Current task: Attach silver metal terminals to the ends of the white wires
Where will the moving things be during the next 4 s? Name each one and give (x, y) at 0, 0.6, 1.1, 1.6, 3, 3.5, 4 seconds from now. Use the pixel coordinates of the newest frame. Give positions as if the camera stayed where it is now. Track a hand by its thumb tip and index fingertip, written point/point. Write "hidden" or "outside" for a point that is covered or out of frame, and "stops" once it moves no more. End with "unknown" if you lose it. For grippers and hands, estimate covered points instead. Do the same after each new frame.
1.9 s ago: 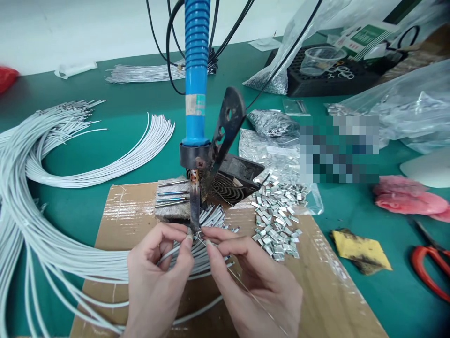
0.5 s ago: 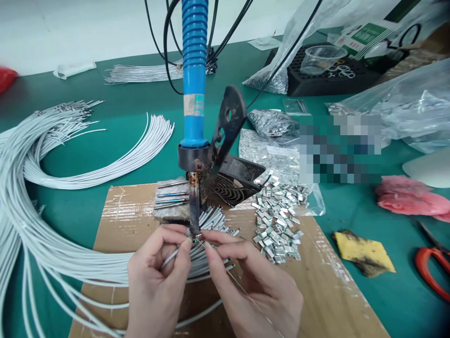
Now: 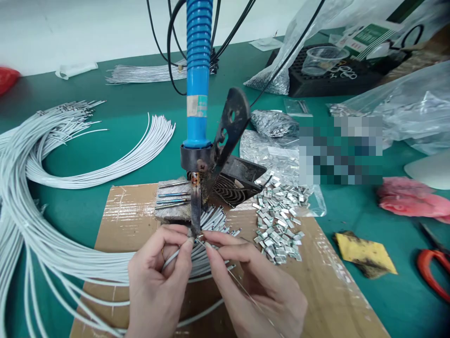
thin solder wire: (253, 300) (253, 301) (252, 302) (260, 308) (301, 286) (356, 322) (323, 318)
white wire: (172, 257) (171, 258) (171, 259) (183, 270) (217, 321) (194, 295) (227, 326)
silver metal terminal: (200, 238) (200, 239) (200, 240) (206, 262) (238, 309) hidden hidden
left hand: (190, 238)/(190, 249) (192, 239)/(193, 248) (193, 240)/(192, 248) (204, 263)/(193, 273) (206, 314)/(211, 324) (180, 297)/(189, 294) (226, 316)/(224, 337)
right hand: (210, 250)/(210, 262) (208, 251)/(208, 260) (209, 249)/(209, 264) (213, 250)/(214, 274) (316, 264)/(258, 257) (294, 267)/(280, 267) (269, 249)/(264, 250)

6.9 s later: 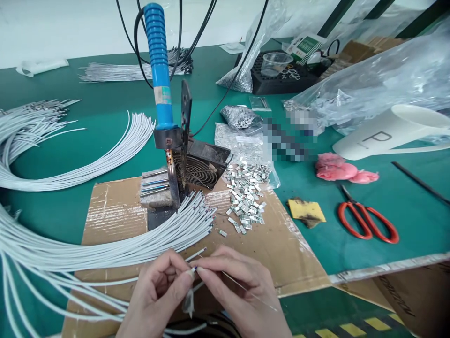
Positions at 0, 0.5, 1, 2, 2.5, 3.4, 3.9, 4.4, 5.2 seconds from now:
thin solder wire: (246, 289) (285, 253) (293, 259) (267, 318) outside outside outside outside (282, 314)
white wire: (184, 275) (193, 292) (201, 308) (188, 296) (187, 293) (186, 293) (184, 295) (185, 281) outside
white wire: (190, 330) (190, 330) (190, 330) (190, 330) (190, 330) (199, 337) (202, 334) (222, 295) (214, 270)
silver metal terminal: (212, 323) (212, 323) (212, 323) (212, 323) (212, 323) outside outside outside (243, 324)
right hand: (196, 267)/(186, 265) (296, 230)/(248, 240) (289, 232)/(251, 244) outside (213, 316)/outside (223, 332)/outside outside (253, 307)/(254, 337) (239, 277)/(239, 295)

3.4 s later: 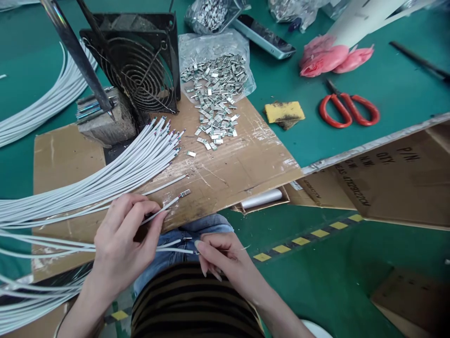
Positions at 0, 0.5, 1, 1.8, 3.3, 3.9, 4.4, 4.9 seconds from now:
thin solder wire: (236, 251) (233, 260) (252, 223) (246, 202) (245, 185) (249, 188) (240, 184) (238, 186)
white wire: (155, 216) (153, 217) (139, 196) (111, 284) (141, 277) (147, 289) (157, 301) hidden
white wire: (179, 251) (180, 248) (188, 207) (180, 192) (174, 186) (175, 185) (173, 187) (161, 203)
silver metal terminal: (198, 252) (199, 251) (213, 207) (205, 189) (200, 172) (200, 173) (199, 173) (196, 181)
left hand: (157, 209)/(159, 212) (157, 210)/(159, 213) (134, 202)/(138, 199) (102, 294)/(110, 305) (120, 286)/(108, 317) (116, 307)/outside (126, 304)/(122, 322) (142, 218)/(154, 212)
right hand: (195, 238)/(205, 276) (201, 244)/(205, 273) (215, 203)/(216, 225) (204, 185)/(207, 203) (201, 168)/(200, 180) (202, 168)/(203, 184) (200, 170)/(201, 185) (195, 173)/(205, 195)

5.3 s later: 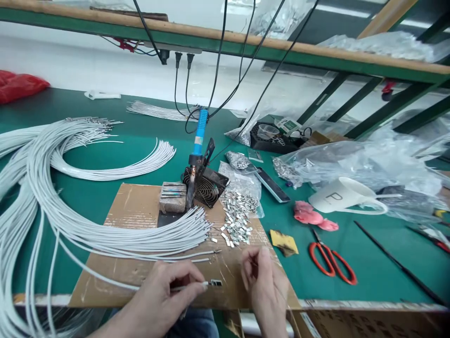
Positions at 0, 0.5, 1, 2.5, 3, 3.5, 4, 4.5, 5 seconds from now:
thin solder wire: (240, 268) (227, 243) (220, 231) (216, 226) stops
white wire: (190, 286) (170, 239) (171, 218) (170, 217) (176, 216) stops
silver metal terminal: (216, 283) (188, 233) (189, 217) (190, 215) stops
left hand: (196, 279)/(195, 290) (183, 229)/(181, 244) (185, 211)/(182, 223) (184, 208)/(182, 221) (184, 206)/(181, 220) stops
right hand: (256, 244)/(238, 262) (205, 227)/(200, 239) (193, 214)/(192, 230) (194, 208)/(192, 225) stops

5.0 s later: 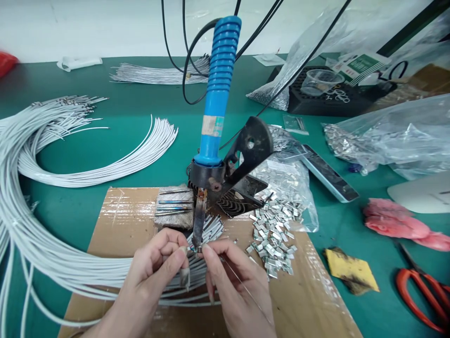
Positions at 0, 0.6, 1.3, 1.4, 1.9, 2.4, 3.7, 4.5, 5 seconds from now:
thin solder wire: (243, 284) (243, 283) (245, 284) (245, 284) (246, 287) (323, 334) (258, 307) (241, 286) (242, 286)
white wire: (176, 255) (177, 254) (178, 253) (178, 253) (177, 251) (199, 323) (176, 276) (166, 258) (167, 257)
silver metal terminal: (198, 250) (198, 248) (198, 247) (198, 248) (201, 247) (252, 258) hidden hidden hidden
silver metal terminal: hidden hidden hidden hidden hidden hidden (205, 270) (198, 251) (199, 251)
left hand: (188, 243)/(187, 256) (189, 241)/(188, 253) (187, 243)/(187, 251) (186, 242)/(187, 251) (186, 238)/(184, 247) (197, 317)/(207, 327) (188, 272)/(189, 285) (186, 248)/(187, 264) (186, 247)/(188, 263)
right hand: (202, 243)/(201, 268) (203, 240)/(200, 267) (203, 240)/(201, 265) (203, 239)/(201, 264) (208, 244)/(202, 264) (258, 261)/(258, 275) (211, 258)/(210, 283) (202, 243)/(200, 264) (204, 245)/(201, 265)

